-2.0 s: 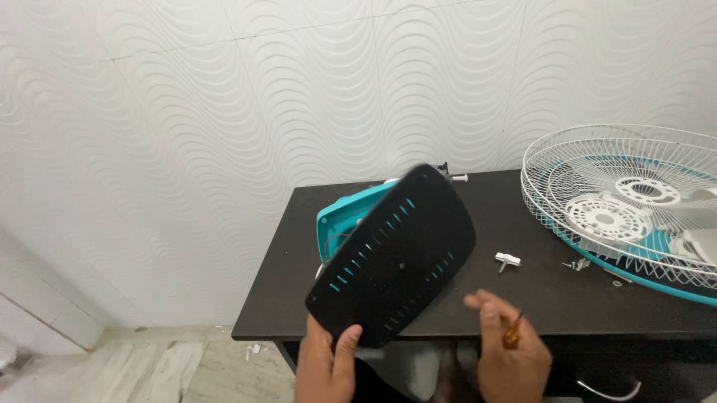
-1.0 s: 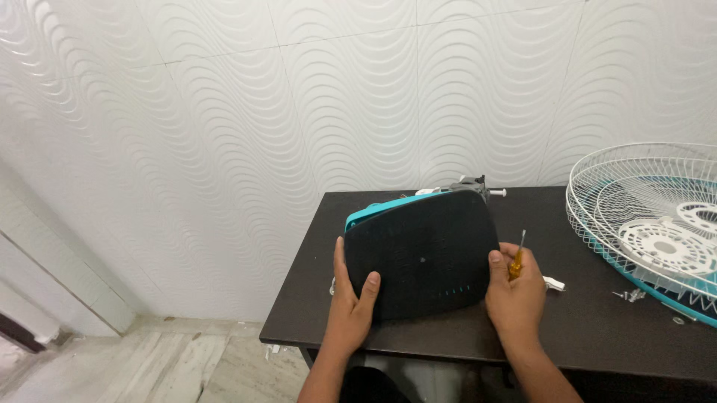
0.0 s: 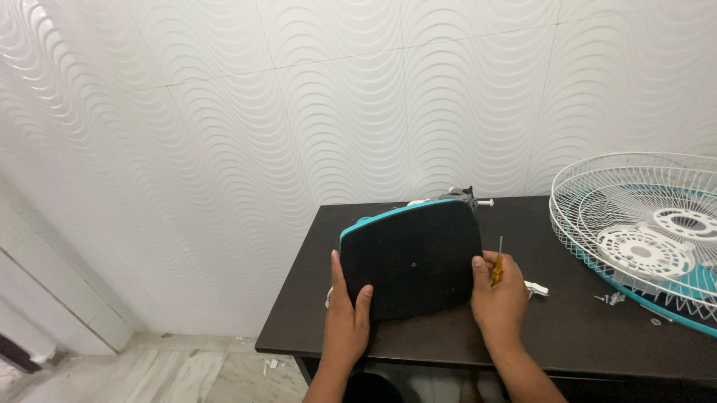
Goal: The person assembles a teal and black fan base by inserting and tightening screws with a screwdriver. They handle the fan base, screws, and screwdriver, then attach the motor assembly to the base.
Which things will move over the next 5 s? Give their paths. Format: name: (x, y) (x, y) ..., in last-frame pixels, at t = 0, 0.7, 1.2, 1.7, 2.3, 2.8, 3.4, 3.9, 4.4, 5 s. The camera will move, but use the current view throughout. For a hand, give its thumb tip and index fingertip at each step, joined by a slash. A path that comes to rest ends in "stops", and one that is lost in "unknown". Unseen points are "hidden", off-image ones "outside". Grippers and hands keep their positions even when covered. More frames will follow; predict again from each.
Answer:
black base cover plate: (411, 262) (407, 261) (402, 262) (400, 262) (400, 267) (399, 266) (395, 265) (398, 262) (391, 258) (380, 245)
teal fan base housing: (387, 215) (392, 213) (382, 212) (368, 216) (380, 214) (384, 213) (378, 211) (377, 212) (372, 210) (371, 210)
yellow-handled screwdriver: (497, 268) (491, 270) (487, 238) (487, 245) (486, 255) (484, 257) (480, 263) (482, 249) (469, 240) (461, 244)
left hand: (368, 284)/(330, 254) (364, 286)/(330, 254) (356, 290)/(325, 256) (351, 286)/(320, 253) (350, 280)/(322, 254) (349, 280)/(321, 254) (347, 279)/(322, 259) (354, 280)/(323, 254) (349, 277)/(320, 255) (335, 276)/(314, 267)
right hand: (477, 258)/(484, 260) (470, 261)/(478, 243) (464, 224)/(470, 233) (456, 217)/(456, 236) (457, 233)/(469, 236) (464, 234)/(466, 227) (456, 238)/(464, 224) (457, 232)/(467, 232) (454, 228)/(457, 249) (442, 247)/(441, 240)

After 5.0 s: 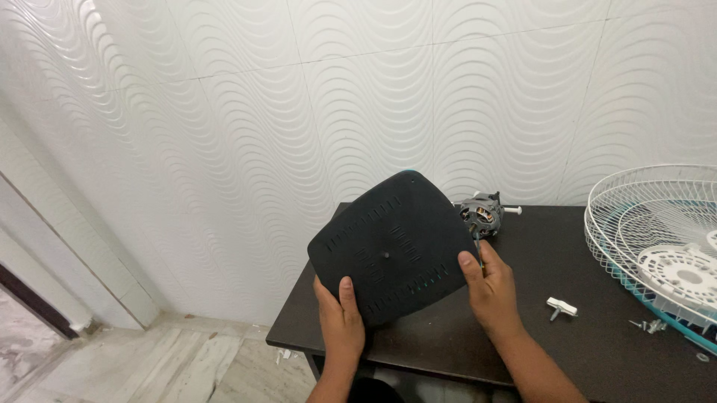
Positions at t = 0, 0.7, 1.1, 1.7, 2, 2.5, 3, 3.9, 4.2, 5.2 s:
black base cover plate: (392, 249) (422, 255) (427, 257) (397, 261) (398, 262) (383, 255) (381, 257) (398, 252) stops
teal fan base housing: (381, 213) (378, 214) (392, 196) (393, 195) (397, 193) (380, 190) (376, 189) (392, 184) (393, 188) (388, 187)
yellow-handled screwdriver: (479, 253) (508, 231) (512, 229) (476, 267) (492, 276) (505, 307) (508, 323) stops
left hand: (343, 277)/(324, 266) (368, 296)/(345, 299) (414, 236)/(378, 207) (364, 255)/(366, 254) (365, 262)/(353, 274) (355, 257)/(358, 260) (353, 258)/(349, 281) (367, 253)/(372, 267) (365, 253)/(371, 264) (361, 254)/(369, 260)
right hand: (457, 256)/(457, 247) (470, 243)/(477, 243) (474, 244)/(483, 239) (443, 274)/(450, 264) (447, 282)/(469, 266) (514, 324)/(513, 295) (643, 337)/(647, 328) (641, 331)/(650, 330) (650, 332)/(659, 334) (505, 279)/(512, 269)

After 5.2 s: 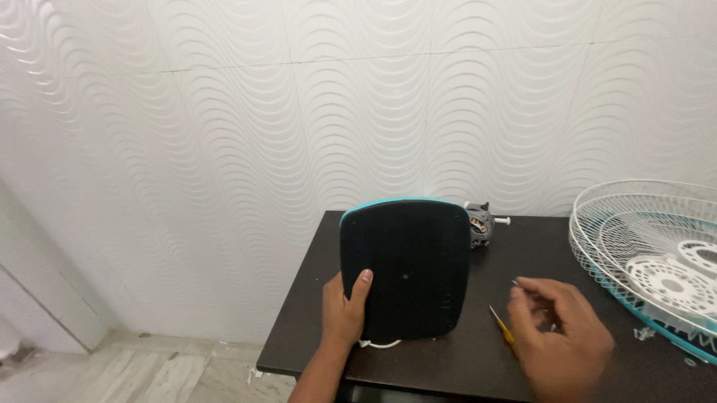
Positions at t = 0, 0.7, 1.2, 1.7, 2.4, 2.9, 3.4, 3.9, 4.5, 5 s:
black base cover plate: (404, 270) (401, 287) (396, 288) (396, 289) (397, 284) (400, 285) stops
teal fan base housing: (392, 200) (357, 211) (352, 213) (350, 215) (347, 216) (347, 216) (346, 217) (349, 213) stops
small silver screw: (515, 283) hidden hidden (351, 225) hidden hidden (350, 224) (353, 221) (361, 221) hidden
right hand: (521, 295)/(526, 284) (353, 232)/(357, 225) (352, 225)/(357, 219) (346, 232)/(359, 223) (342, 231)/(351, 220) (351, 231)/(347, 226) (345, 233)/(352, 215) (343, 225)/(359, 222) (357, 223)/(368, 221) (366, 224)/(371, 220)

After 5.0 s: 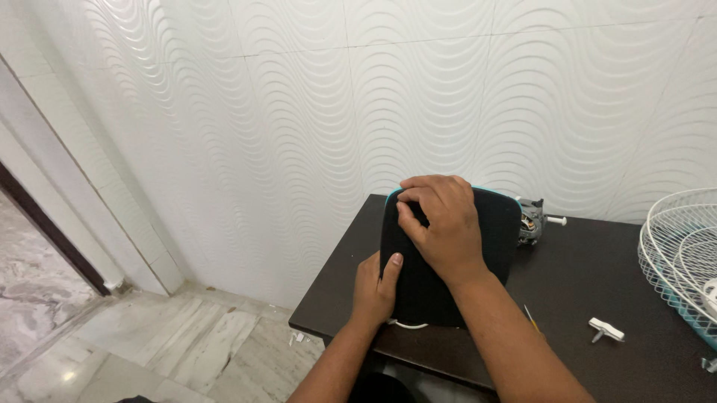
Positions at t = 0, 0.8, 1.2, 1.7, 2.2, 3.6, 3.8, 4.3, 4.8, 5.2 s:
black base cover plate: (435, 274) (434, 274) (439, 278) (440, 278) (434, 277) (528, 299) (531, 302) (523, 305) (519, 296) (509, 295)
teal fan base housing: (394, 194) hidden hidden hidden hidden (525, 229) (529, 230) (527, 233) (519, 225) (513, 223)
yellow-handled screwdriver: (533, 324) (533, 324) hidden hidden hidden (523, 335) (527, 344) (521, 339) (516, 325) (509, 314)
left hand: (399, 251)/(402, 266) (399, 252)/(403, 266) (402, 255)/(405, 260) (400, 253)/(404, 261) (398, 255)/(400, 257) (490, 305)/(505, 230) (495, 305)/(507, 230) (485, 309)/(506, 233) (475, 302)/(500, 226) (472, 301)/(495, 223)
right hand: (401, 204)/(406, 200) (396, 204)/(404, 201) (397, 204)/(406, 204) (404, 206)/(408, 198) (399, 209)/(399, 195) (513, 334)/(524, 316) (519, 345)/(528, 323) (512, 338)/(516, 319) (507, 330)/(510, 309) (496, 316)/(506, 298)

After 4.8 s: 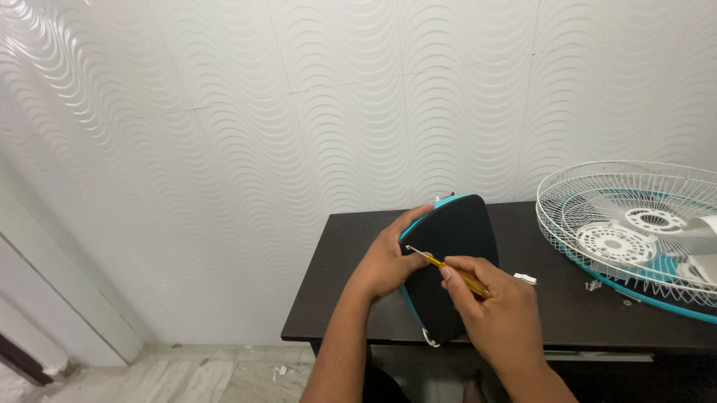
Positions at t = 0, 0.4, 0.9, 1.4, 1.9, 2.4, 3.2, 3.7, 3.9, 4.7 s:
black base cover plate: (453, 252) (447, 254) (445, 257) (444, 256) (445, 251) (439, 256) (445, 262) (444, 267) (443, 266) (441, 252)
yellow-handled screwdriver: (455, 273) (448, 265) (444, 262) (442, 259) (436, 271) (443, 258) (443, 258) (438, 257) (446, 262) (440, 261)
right hand: (447, 273)/(448, 261) (437, 264)/(442, 252) (433, 262)/(435, 249) (435, 266)/(436, 250) (434, 283)/(431, 260) (437, 257)/(446, 246) (456, 251)/(457, 254) (445, 257)/(452, 258) (438, 269)/(448, 248) (443, 273)/(449, 252)

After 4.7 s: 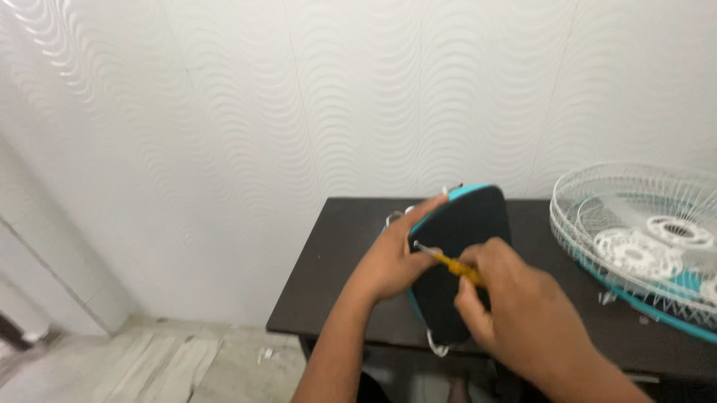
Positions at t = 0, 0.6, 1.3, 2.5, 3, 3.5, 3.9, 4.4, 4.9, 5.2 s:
black base cover plate: (458, 255) (466, 258) (470, 251) (469, 254) (472, 244) (470, 247) (469, 254) (469, 257) (462, 248) (449, 246)
teal fan base housing: (458, 193) (467, 188) (472, 187) (476, 190) (473, 186) (474, 186) (477, 185) (437, 209) (411, 221) (400, 214)
yellow-handled screwdriver: (458, 268) (481, 255) (480, 266) (460, 258) (457, 250) (455, 245) (453, 243) (539, 278) (526, 302) (534, 291)
small silver screw: (417, 244) (423, 243) (427, 241) (429, 240) (432, 239) (433, 236) (430, 233) (425, 238) (420, 214) (414, 195)
left hand: (440, 257)/(448, 190) (441, 257)/(449, 193) (443, 256)/(452, 195) (446, 256)/(460, 194) (453, 252)/(456, 193) (450, 250)/(458, 188) (462, 254)/(464, 188) (444, 257)/(411, 179) (448, 308)/(430, 284) (420, 288)/(413, 277)
right hand: (461, 282)/(469, 258) (480, 269)/(489, 238) (475, 281)/(488, 262) (467, 253)/(467, 276) (464, 264)/(464, 250) (467, 272)/(461, 245) (459, 241)/(447, 262) (516, 271)/(529, 279) (514, 291)/(518, 308) (527, 286)/(528, 297)

